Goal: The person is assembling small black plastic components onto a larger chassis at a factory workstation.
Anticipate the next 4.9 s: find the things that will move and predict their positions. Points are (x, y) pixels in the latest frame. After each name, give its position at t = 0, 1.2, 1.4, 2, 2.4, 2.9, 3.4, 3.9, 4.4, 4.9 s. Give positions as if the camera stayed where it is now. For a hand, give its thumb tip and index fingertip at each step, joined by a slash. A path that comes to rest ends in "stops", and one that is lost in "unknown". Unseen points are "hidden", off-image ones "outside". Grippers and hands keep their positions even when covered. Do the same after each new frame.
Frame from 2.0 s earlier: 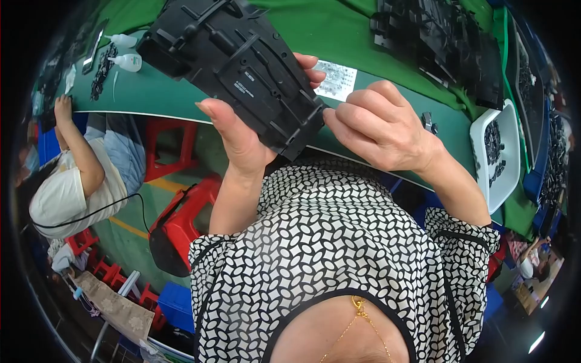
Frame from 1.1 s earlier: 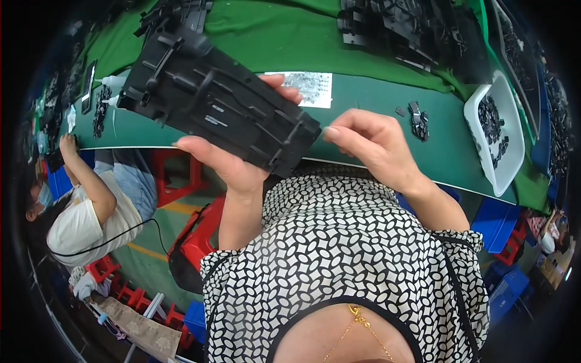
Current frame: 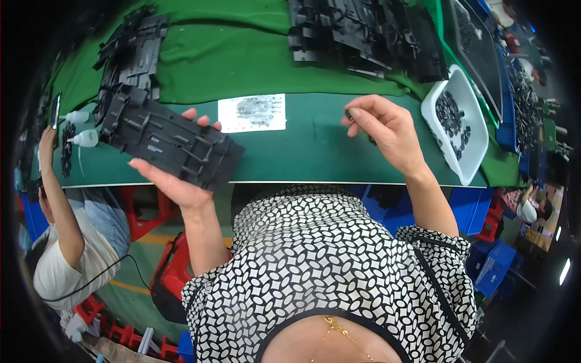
black plastic chassis: (170, 141) (178, 127) (178, 127) (178, 127) (180, 128) (177, 131) (206, 122) (225, 120) (215, 131) (228, 110)
small black plastic tab: (349, 114) (258, 108) (255, 109) (259, 105) (260, 105) (269, 101) (250, 175) (247, 186) (244, 184) (249, 170)
left hand: (129, 172)/(165, 110) (136, 156)/(188, 102) (136, 157)/(190, 103) (136, 154)/(191, 102) (136, 154)/(191, 102) (136, 155)/(184, 103) (137, 137)/(206, 87) (152, 122)/(227, 96) (152, 201)/(225, 112) (149, 117)/(226, 82)
right hand: (354, 113)/(347, 109) (270, 109)/(266, 104) (268, 110)/(263, 103) (271, 107)/(270, 100) (273, 106)/(271, 98) (280, 95)/(283, 101) (270, 172)/(256, 171) (279, 191)/(255, 181) (271, 184)/(252, 186) (255, 167)/(259, 184)

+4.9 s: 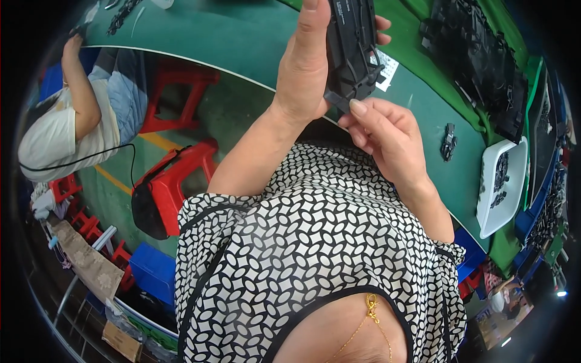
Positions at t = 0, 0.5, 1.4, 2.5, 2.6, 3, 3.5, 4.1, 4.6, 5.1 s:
black plastic chassis: (351, 41) (351, 43) (346, 19) (425, 0) (430, 4) (456, 30) (466, 45) stops
black plastic chassis: outside outside outside outside outside outside outside hidden (407, 76) (353, 30)
left hand: outside/(372, 17) outside/(369, 19) outside unknown
right hand: (354, 106)/(343, 124) (352, 101)/(344, 116) (390, 108)/(376, 118) (390, 139)/(390, 138) (388, 139)/(389, 139) (382, 138)/(383, 138) (387, 138)/(388, 138) (389, 138)/(389, 137) (484, 90)/(466, 69) (399, 100)/(391, 71)

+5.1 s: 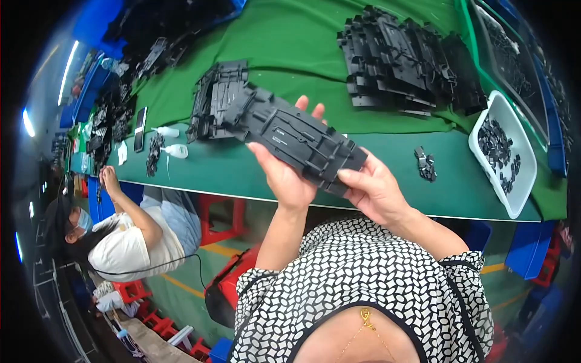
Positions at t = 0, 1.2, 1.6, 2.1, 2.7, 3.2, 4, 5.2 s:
black plastic chassis: (295, 138) (274, 164) (281, 157) (273, 171) (282, 157) (279, 159) (270, 160) (268, 163)
small black plastic tab: hidden hidden hidden (409, 161) (412, 145) (379, 139) (349, 140) (326, 139)
left hand: (245, 145)/(283, 104) (233, 161)/(265, 135) (236, 151)/(265, 125) (229, 157)/(258, 134) (240, 156)/(273, 132) (237, 163)/(278, 134) (242, 156)/(294, 135) (242, 158)/(289, 133)
right hand: (344, 169)/(337, 147) (405, 164)/(407, 158) (413, 162)/(412, 156) (418, 162)/(420, 161) (416, 147)/(416, 144) (387, 137)/(381, 136) (354, 142)/(351, 135) (334, 141)/(332, 136)

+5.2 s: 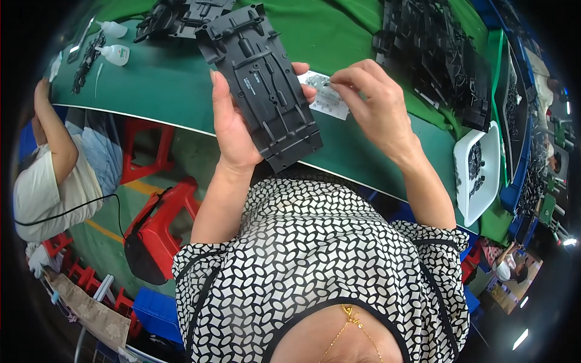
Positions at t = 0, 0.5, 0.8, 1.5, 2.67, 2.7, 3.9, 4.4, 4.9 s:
black plastic chassis: (261, 89) (261, 88) (261, 88) (259, 88) (262, 93) (262, 92) (246, 113) (238, 94) (241, 92)
small black plastic tab: (327, 84) (325, 84) (326, 86) (340, 80) (325, 133) (324, 133) (322, 147) hidden hidden
right hand: (336, 91)/(337, 84) (334, 92)/(337, 84) (336, 91)/(338, 86) (349, 91)/(348, 83) (344, 161)/(338, 143) (343, 159)/(338, 142) (333, 158)/(326, 163) (410, 143)/(414, 135) (415, 138)/(414, 136)

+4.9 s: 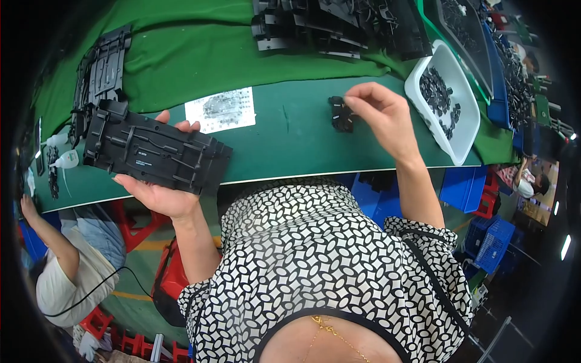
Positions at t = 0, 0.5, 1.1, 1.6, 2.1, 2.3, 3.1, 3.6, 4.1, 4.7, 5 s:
black plastic chassis: (156, 151) (154, 148) (154, 147) (153, 147) (153, 145) (154, 146) (166, 141) (175, 142) (173, 145) (175, 144) (156, 153)
small black plastic tab: (344, 99) (282, 99) (224, 101) (225, 99) (228, 98) (227, 101) (225, 156) (217, 191) (217, 193) (216, 193) (197, 199)
left hand: (112, 190)/(134, 119) (116, 183)/(149, 114) (120, 175)/(162, 110) (120, 175)/(162, 109) (119, 174)/(161, 107) (120, 172)/(163, 108) (111, 153)/(163, 97) (116, 143)/(175, 101) (117, 144)/(175, 101) (117, 141)/(176, 100) (106, 170)/(153, 105)
right hand: (347, 101)/(347, 98) (291, 96)/(287, 91) (236, 99)/(232, 93) (237, 100)/(236, 93) (241, 100)/(240, 93) (240, 100)/(237, 96) (245, 149)/(229, 146) (251, 192)/(223, 187) (251, 195)/(225, 189) (245, 188)/(219, 193) (237, 176)/(223, 169)

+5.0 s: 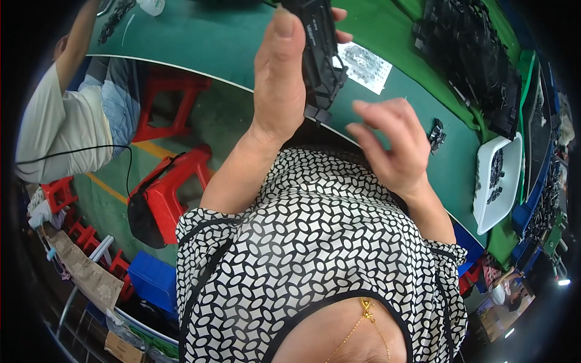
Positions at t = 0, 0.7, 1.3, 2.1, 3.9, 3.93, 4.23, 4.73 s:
black plastic chassis: (316, 47) (327, 35) (325, 27) (374, 14) (504, 106) (503, 105) (502, 95) (505, 90)
left hand: (274, 9)/(329, 11) (331, 31)/(332, 3) (298, 45)/(336, 3) (353, 13)/(372, 4) (302, 35)/(316, 19) (303, 36)/(316, 20) (293, 34)/(305, 19) (247, 6)/outside
right hand: (351, 125)/(354, 110) (337, 119)/(331, 130) (337, 117)/(332, 127) (365, 119)/(401, 47) (509, 74)/(505, 85) (508, 71)/(505, 87) (508, 79)/(507, 87) (510, 67)/(515, 66)

